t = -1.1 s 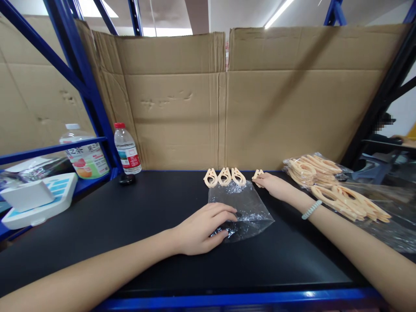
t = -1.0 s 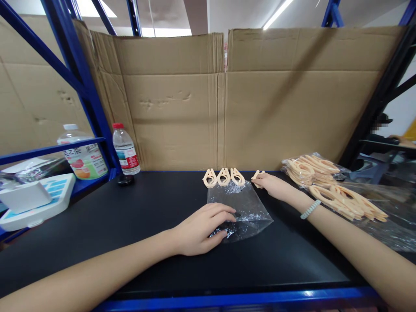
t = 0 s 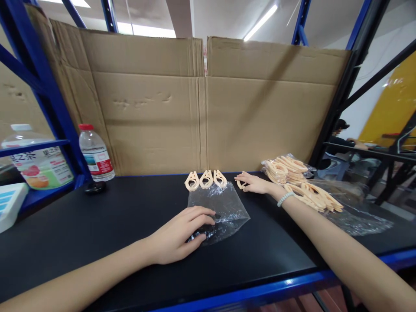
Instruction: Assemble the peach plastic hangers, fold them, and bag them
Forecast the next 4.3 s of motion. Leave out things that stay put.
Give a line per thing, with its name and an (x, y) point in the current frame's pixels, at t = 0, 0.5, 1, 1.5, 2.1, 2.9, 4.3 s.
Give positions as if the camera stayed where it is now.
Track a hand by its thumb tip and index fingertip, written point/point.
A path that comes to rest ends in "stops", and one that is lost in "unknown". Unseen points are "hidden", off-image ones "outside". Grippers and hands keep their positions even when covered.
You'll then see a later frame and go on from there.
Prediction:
left hand: (204, 235)/(217, 229) (204, 235)/(217, 229) (203, 236)/(216, 231) (204, 236)/(217, 231) (204, 238)/(216, 232) (204, 242)/(214, 236) (203, 252)/(219, 226)
right hand: (244, 190)/(234, 180) (250, 188)/(245, 176) (257, 189)/(249, 186) (256, 188)/(247, 187) (255, 183)/(246, 184) (256, 180)/(252, 180) unknown

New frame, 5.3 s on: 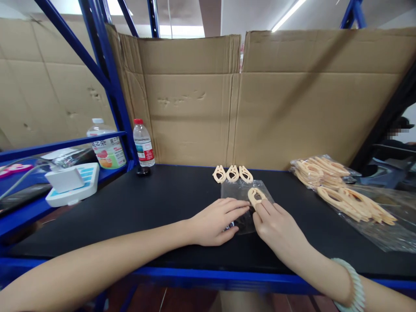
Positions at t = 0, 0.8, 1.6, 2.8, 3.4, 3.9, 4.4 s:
peach folding hanger: (246, 174) (246, 174) (258, 178) (246, 202) (229, 188) (227, 192) (227, 192)
left hand: (237, 230)/(254, 213) (238, 230)/(253, 215) (233, 218)/(248, 216) (234, 204)/(239, 202) (234, 206)/(239, 204) (232, 211)/(246, 216) (236, 217)/(249, 219)
right hand: (261, 213)/(256, 219) (259, 201)/(257, 198) (270, 180)/(265, 180) (252, 218)/(249, 222) (249, 209)/(242, 210) (240, 173)/(228, 169) unknown

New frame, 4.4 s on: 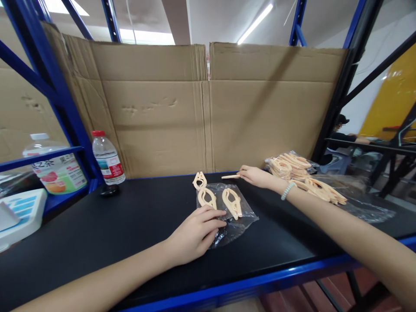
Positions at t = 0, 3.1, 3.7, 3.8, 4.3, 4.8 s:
peach folding hanger: (200, 181) (200, 181) (198, 184) (199, 184) (202, 175) (240, 187)
clear plastic bag: (226, 214) (231, 204) (225, 214) (225, 214) (224, 211) (224, 208)
left hand: (216, 228)/(229, 226) (222, 196)/(223, 186) (215, 230)/(212, 214) (215, 231)/(212, 216) (213, 225)/(214, 215) (209, 221)/(211, 215)

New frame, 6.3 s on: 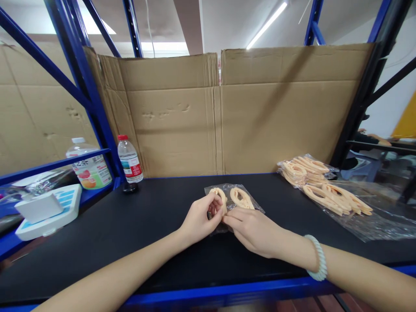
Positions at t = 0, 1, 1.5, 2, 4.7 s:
clear plastic bag: (233, 205) (227, 207) (228, 208) (229, 208) (241, 203)
left hand: (222, 210)/(223, 209) (220, 213)/(224, 211) (218, 215)/(224, 213) (220, 214)/(224, 213) (237, 235)/(247, 219)
right hand: (233, 226)/(224, 224) (231, 228)/(235, 217) (234, 229)/(242, 223) (241, 214)/(247, 216) (260, 187)/(257, 195)

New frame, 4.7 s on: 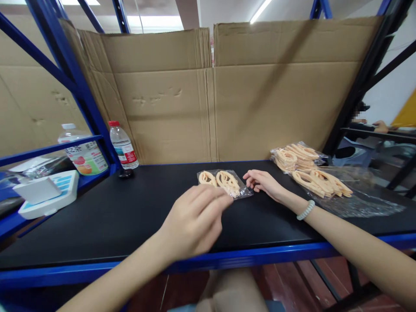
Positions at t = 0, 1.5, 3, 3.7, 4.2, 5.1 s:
clear plastic bag: (224, 185) (197, 205) (158, 171) (151, 171) stops
clear bag of peach hangers: (328, 185) (328, 185) (328, 185) (328, 185) (311, 191) (221, 195)
left hand: (218, 212)/(229, 199) (207, 200)/(209, 187) (164, 163)/(168, 155) (237, 218)/(246, 209) (235, 213)/(242, 205) (208, 188)/(212, 180)
right hand: (247, 172)/(245, 180) (192, 179)/(187, 176) (294, 156)/(287, 155) (353, 155)/(351, 163) (297, 193)/(296, 176) (256, 176)/(251, 184)

